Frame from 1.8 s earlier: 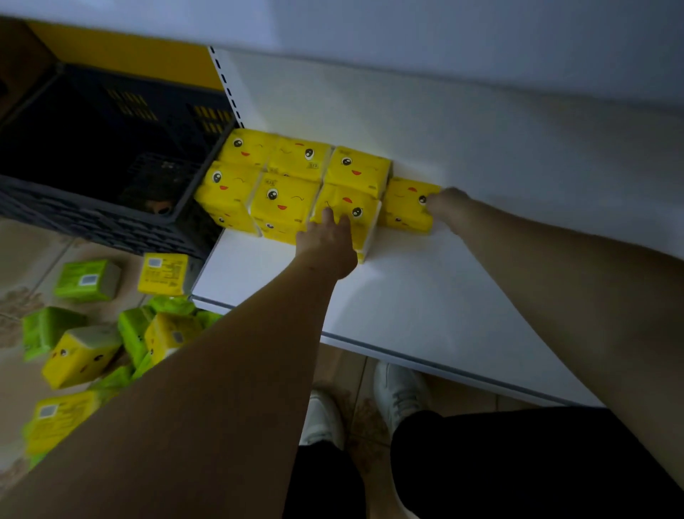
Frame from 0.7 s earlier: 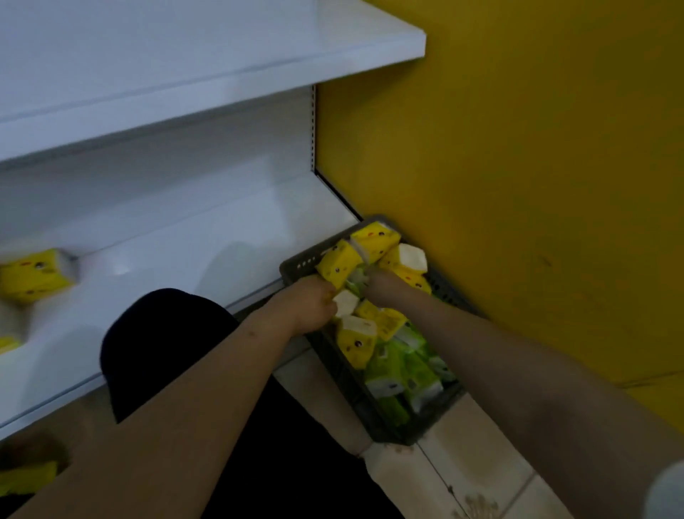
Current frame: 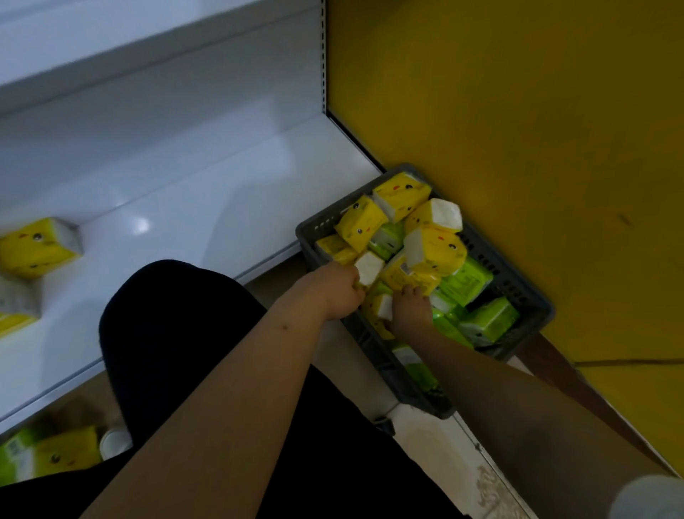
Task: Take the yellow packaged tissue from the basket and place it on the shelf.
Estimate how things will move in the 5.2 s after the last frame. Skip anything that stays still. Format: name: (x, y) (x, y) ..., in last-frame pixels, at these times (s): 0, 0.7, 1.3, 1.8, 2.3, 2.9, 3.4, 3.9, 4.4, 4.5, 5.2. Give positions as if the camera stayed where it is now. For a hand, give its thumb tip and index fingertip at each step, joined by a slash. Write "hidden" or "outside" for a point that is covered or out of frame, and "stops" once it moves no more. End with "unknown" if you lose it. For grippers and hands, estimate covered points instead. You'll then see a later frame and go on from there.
yellow tissue pack: (379, 310) (258, 179) (49, 259) (48, 279) (39, 283) (54, 281) stops
yellow tissue pack: (435, 249) (435, 249) (435, 249) (435, 249) (435, 249) (435, 249) (435, 249) (432, 239) (434, 248) (431, 246) (419, 205)
left hand: (363, 288)/(357, 279) (211, 165)/(206, 172) outside/(6, 295) (12, 289)/(32, 296) (37, 300)/(46, 304) (192, 179)/(184, 163) (395, 268)/(382, 255) (390, 255)/(379, 250) (396, 264)/(385, 257) (398, 259)/(386, 253) (387, 188)/(373, 172)
right hand: (386, 318)/(400, 299) (276, 153)/(279, 162) (38, 248)/(73, 246) (46, 269)/(77, 265) (19, 264)/(52, 251) (220, 124)/(247, 96) (418, 229)/(451, 209) (419, 258)/(445, 242) (441, 244)/(459, 267) (433, 244)/(458, 264) (438, 188)/(433, 182)

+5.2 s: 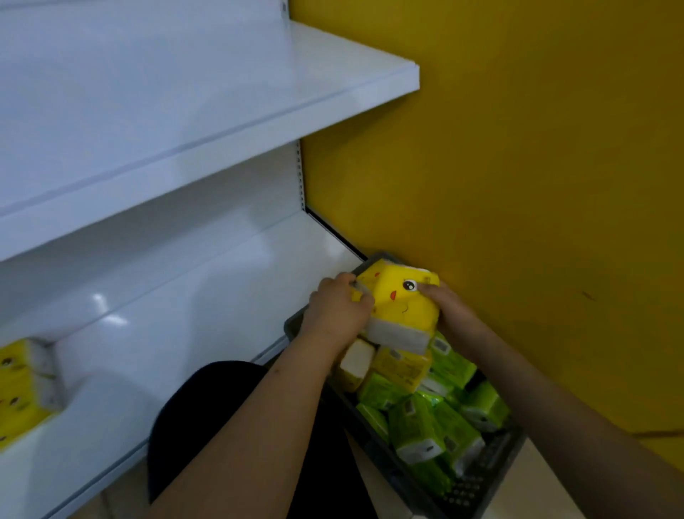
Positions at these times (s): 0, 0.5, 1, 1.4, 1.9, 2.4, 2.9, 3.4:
yellow tissue pack: (402, 306) (132, 325) outside outside outside outside stops
left hand: (370, 289)/(355, 272) (71, 310)/(88, 310) outside outside outside outside (82, 348)/(78, 332) (350, 346)/(343, 335)
right hand: (417, 282)/(411, 275) (109, 261)/(117, 296) outside outside/(12, 343) outside outside (42, 298)/(69, 278) (364, 316)/(381, 302)

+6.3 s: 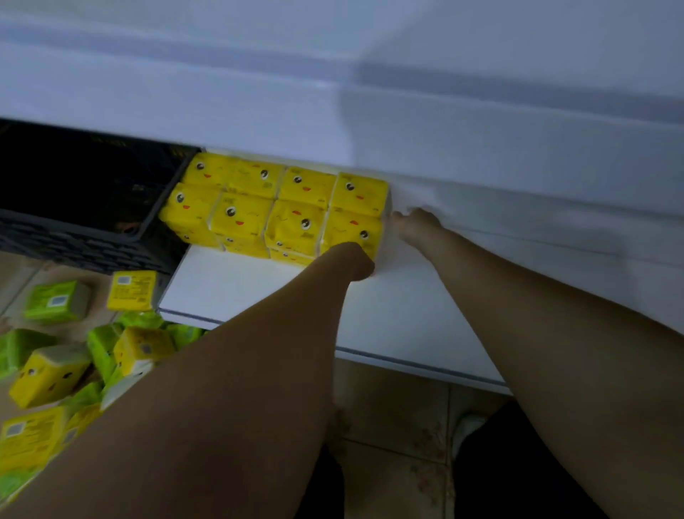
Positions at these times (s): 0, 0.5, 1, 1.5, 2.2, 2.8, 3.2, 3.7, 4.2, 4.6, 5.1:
yellow tissue pack: outside outside outside outside outside (461, 248) (430, 238) (411, 229) (407, 223) stops
left hand: (381, 258)/(363, 251) outside outside outside outside (437, 204)/(422, 219) (405, 221)/(395, 234) (355, 264)/(353, 234) (437, 295)/(441, 258) outside (679, 506)/(644, 483)
right hand: (403, 202)/(419, 211) outside outside outside outside (499, 238)/(487, 263) (445, 232)/(452, 239) (418, 234)/(428, 237) (460, 231)/(474, 227) outside (664, 501)/outside

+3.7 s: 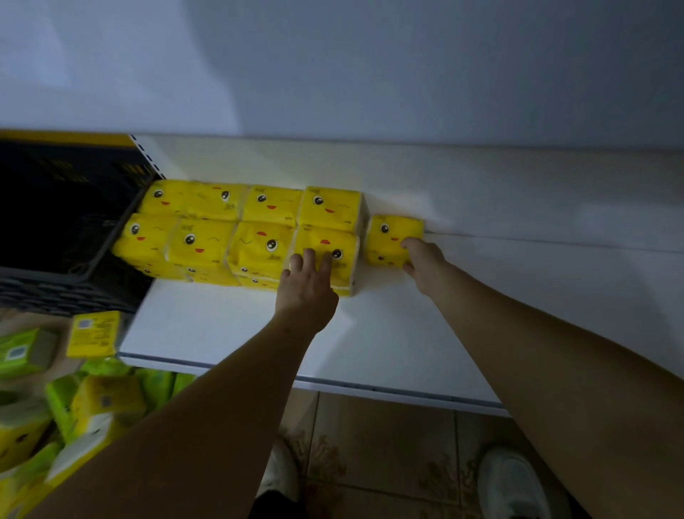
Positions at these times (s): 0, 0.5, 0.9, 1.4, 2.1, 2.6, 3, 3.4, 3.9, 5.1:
yellow tissue pack: outside outside outside outside outside (441, 288) (396, 287) (383, 269) stops
left hand: (329, 284)/(325, 251) (423, 312)/(423, 269) outside outside outside/(676, 384) (400, 252)/(408, 291) (382, 283)/(373, 287) (380, 294)/(387, 290) (647, 365)/(625, 342) outside
right hand: (398, 244)/(411, 247) (443, 237)/(458, 231) outside outside outside (494, 257)/(465, 291) (409, 277)/(411, 286) (389, 272)/(391, 275) (658, 278)/(661, 264) outside

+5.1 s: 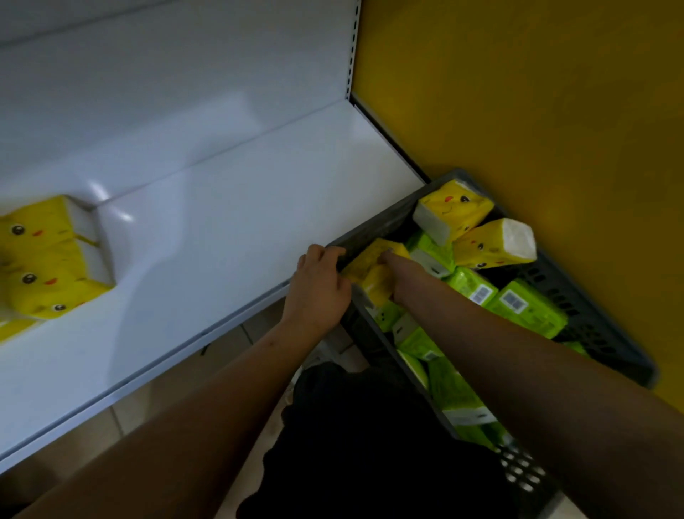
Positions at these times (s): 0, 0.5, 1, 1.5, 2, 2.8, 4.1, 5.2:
yellow tissue pack: (375, 270) (221, 216) (38, 223) (12, 218) (7, 215) stops
yellow tissue pack: hidden hidden hidden hidden hidden (380, 300) (257, 223) (19, 261)
left hand: (341, 272)/(343, 248) (221, 198)/(220, 210) outside/(5, 239) outside (63, 273)/(46, 232) (360, 307)/(363, 294) (216, 185)/(232, 172) outside
right hand: (377, 252)/(390, 264) (267, 267)/(233, 227) (56, 191)/(94, 196) outside/(42, 214) outside/(37, 150) (379, 277)/(394, 268) (289, 162)/(290, 202) (39, 258)/(76, 252)

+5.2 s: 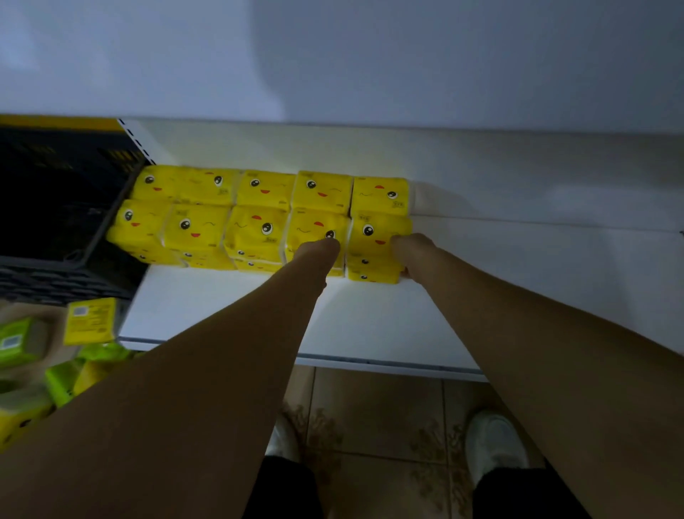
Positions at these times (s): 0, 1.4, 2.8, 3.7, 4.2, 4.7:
yellow tissue pack: outside outside (587, 315) (431, 224) stops
left hand: (335, 250)/(327, 253) outside (557, 273)/(532, 285) (399, 262)/(388, 236) (495, 256)/(482, 237) outside
right hand: (392, 241)/(403, 246) outside (634, 306)/(606, 289) (432, 220)/(438, 224) (507, 190)/(538, 190) outside

